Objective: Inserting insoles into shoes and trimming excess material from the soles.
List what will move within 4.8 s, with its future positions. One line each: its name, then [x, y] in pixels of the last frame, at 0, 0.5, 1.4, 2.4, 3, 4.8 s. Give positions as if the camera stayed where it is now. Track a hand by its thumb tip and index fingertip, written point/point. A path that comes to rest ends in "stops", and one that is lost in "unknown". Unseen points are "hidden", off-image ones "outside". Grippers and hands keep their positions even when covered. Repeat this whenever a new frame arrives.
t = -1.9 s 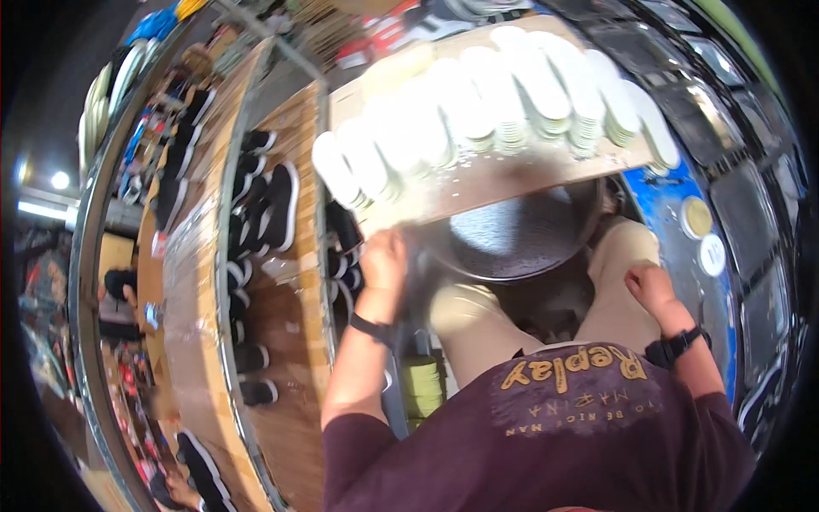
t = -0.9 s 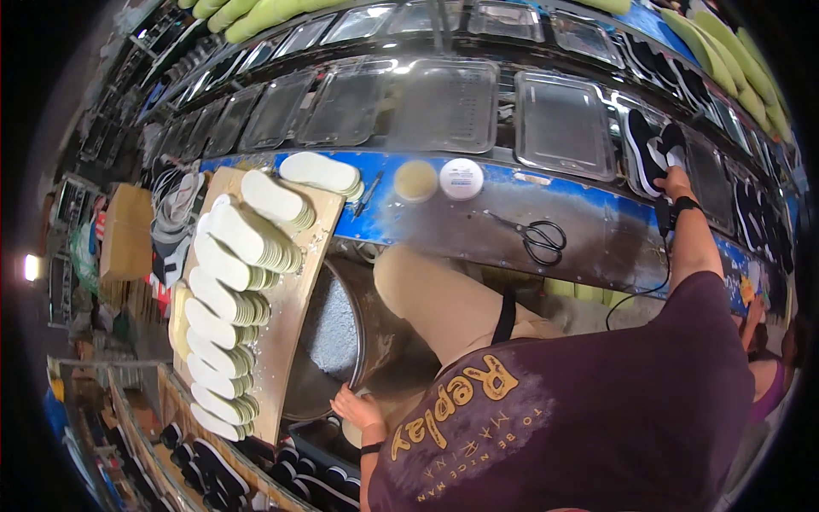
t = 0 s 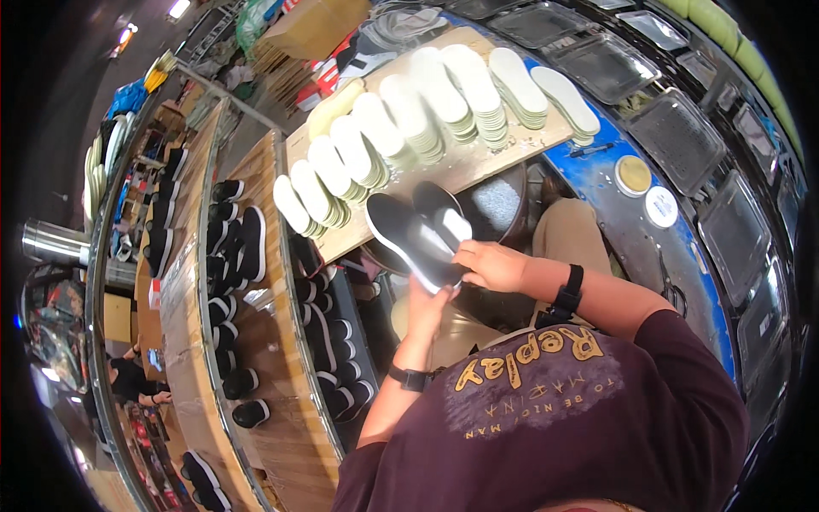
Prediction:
pair of black slip-on shoes: [420, 234] [444, 222] [452, 224] [428, 277] [405, 278] [459, 222]
black scissors: [671, 292] [666, 286] [661, 277] [459, 243] [521, 230] hidden
left hand: [449, 286]/[432, 265] [489, 259]/[488, 234] [463, 225]/[459, 239] [423, 283]/[429, 280] [418, 274]/[434, 271] [445, 106]/[443, 108]
right hand: [468, 282]/[456, 264] [558, 243]/[550, 230] [667, 300]/[670, 286] [466, 267]/[485, 243] [517, 241]/[539, 229] [492, 96]/[492, 95]

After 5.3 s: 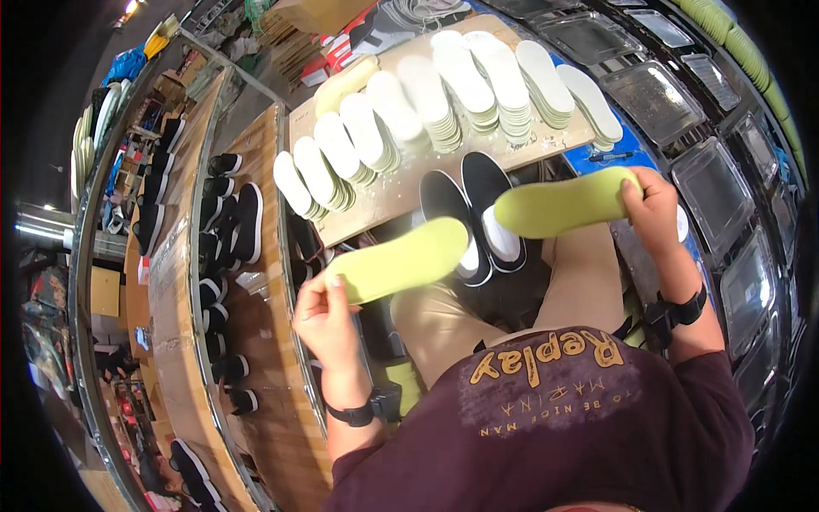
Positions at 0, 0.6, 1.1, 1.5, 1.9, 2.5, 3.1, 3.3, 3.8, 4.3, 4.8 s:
pair of black slip-on shoes: [472, 215] [472, 215] [469, 221] [469, 218] [470, 219] [474, 218] [369, 221] [170, 216] [145, 296] stops
white and green insole: [397, 261] [460, 255] [460, 240] [460, 237] [460, 237] [458, 235] [331, 242] [150, 233] hidden hidden hidden
white and green insole: [567, 202] [504, 259] [503, 245] [495, 223] [495, 222] [500, 225] [384, 212] [175, 200] hidden hidden hidden
left hand: [335, 276]/[337, 269] [466, 289]/[465, 288] [470, 270]/[470, 274] [470, 266]/[469, 271] [469, 264]/[470, 268] [482, 255]/[479, 251] [407, 283]/[371, 262] [208, 222]/[182, 225] [267, 196]/[265, 193] [455, 287]/[455, 264] [445, 283]/[446, 264]
right hand: [624, 182]/[619, 178] [519, 309]/[508, 305] [530, 283]/[518, 279] [500, 253]/[503, 251] [507, 251]/[507, 249] [505, 242]/[512, 240] [580, 235]/[579, 231] [581, 249]/[580, 246] [579, 254]/[581, 253] [668, 250]/[668, 246] [743, 396]/[751, 395]

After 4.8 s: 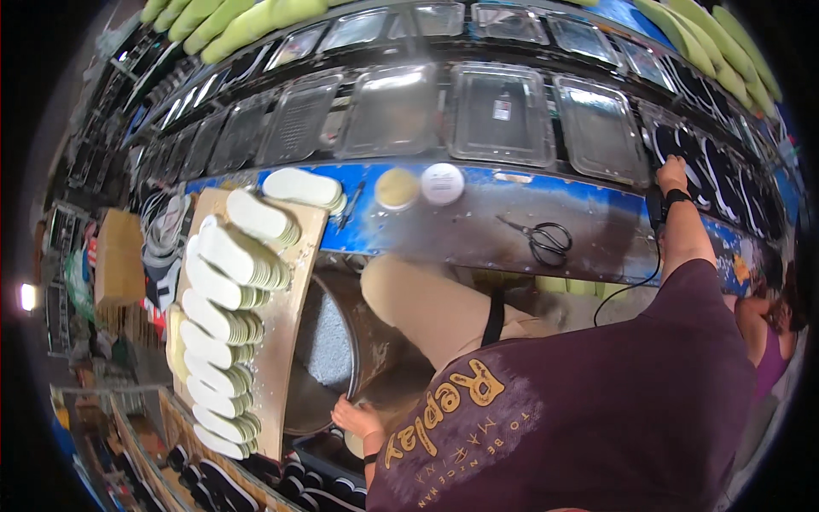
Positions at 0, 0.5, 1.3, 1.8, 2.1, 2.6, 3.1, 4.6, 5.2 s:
pair of black slip-on shoes: [678, 154] [680, 162] [504, 127] [312, 363] [320, 369] [314, 372] [311, 420] [301, 451] [308, 440]
black scissors: [540, 237] [540, 237] [540, 237] [539, 235] [539, 234] [538, 232] [350, 358] [360, 399] [361, 394]
left hand: [361, 406]/[345, 396] [348, 406]/[337, 401] [363, 397]/[351, 393] [342, 401]/[341, 399] [324, 400]/[329, 395] [316, 372]/[326, 381] [321, 435]/[314, 427] [315, 434]/[319, 423] [321, 422]/[324, 412]
right hand: [665, 170]/[671, 157] [694, 208]/[701, 191] [546, 152]/[555, 137] [348, 382]/[341, 373] [382, 325]/[376, 325] [562, 237]/[555, 213] [377, 352]/[365, 321] [389, 393]/[385, 364] [393, 389]/[386, 360]

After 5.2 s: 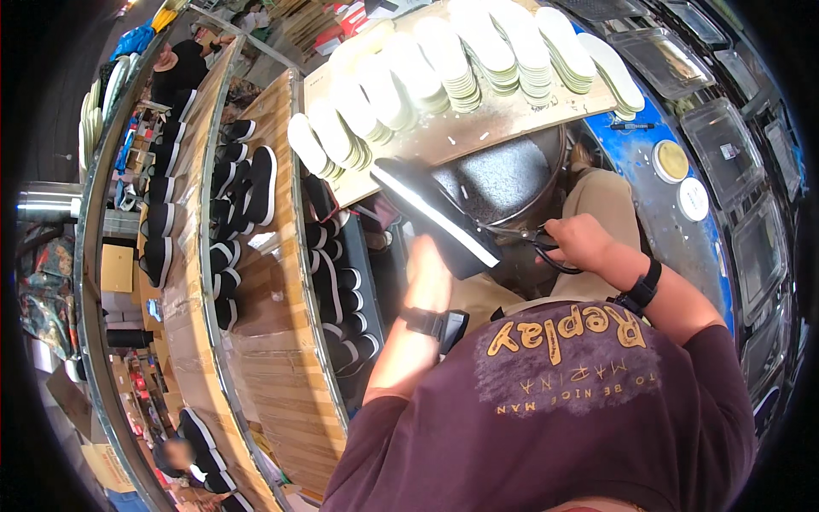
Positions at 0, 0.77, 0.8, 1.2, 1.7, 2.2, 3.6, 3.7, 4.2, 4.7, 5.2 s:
pair of black slip-on shoes: [433, 218] [355, 230] [322, 243] [288, 444] [278, 445] stops
pair of black slip-on shoes: hidden hidden hidden hidden hidden hidden [768, 390] [764, 394] [762, 389] [632, 159] [497, 175]
black scissors: [535, 239] [584, 229] [581, 228] [555, 227] [593, 210] [611, 225] [756, 387] [758, 387] [768, 386] [686, 215] [515, 239]
left hand: [436, 217]/[445, 212] [429, 270]/[407, 271] [400, 276]/[379, 283] [284, 438]/[270, 443] [308, 277]/[301, 270] [480, 154]/[463, 131] [474, 209]/[458, 221] [472, 207]/[456, 220] [473, 210]/[458, 225] [490, 224]/[489, 221] [471, 214]/[464, 208]
right hand: [539, 264]/[559, 240] [578, 246]/[597, 231] [579, 245]/[597, 229] [563, 243]/[579, 224] [593, 225]/[612, 213] [610, 235]/[624, 235] [756, 396]/[759, 393] [750, 414]/[754, 413] [770, 381]/[776, 383] [677, 213]/[687, 203] [529, 241]/[527, 227]

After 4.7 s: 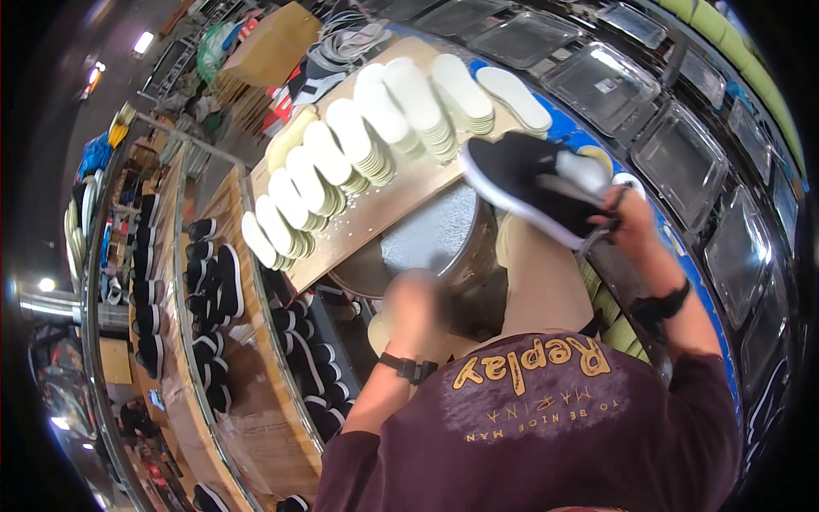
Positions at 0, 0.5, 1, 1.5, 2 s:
pair of black slip-on shoes: [537, 186] [414, 242] [416, 246] [395, 294] [385, 302]
black scissors: [607, 220] [441, 297] [480, 240] [431, 250] [457, 251]
left hand: [425, 284]/[424, 282] [403, 281]/[397, 276] [404, 266]/[405, 263] [393, 300]/[401, 297] [383, 287]/[402, 279]
right hand: [599, 220]/[607, 206] [457, 293]/[451, 282] [479, 262]/[484, 237] [432, 271]/[456, 253] [445, 263]/[470, 244]

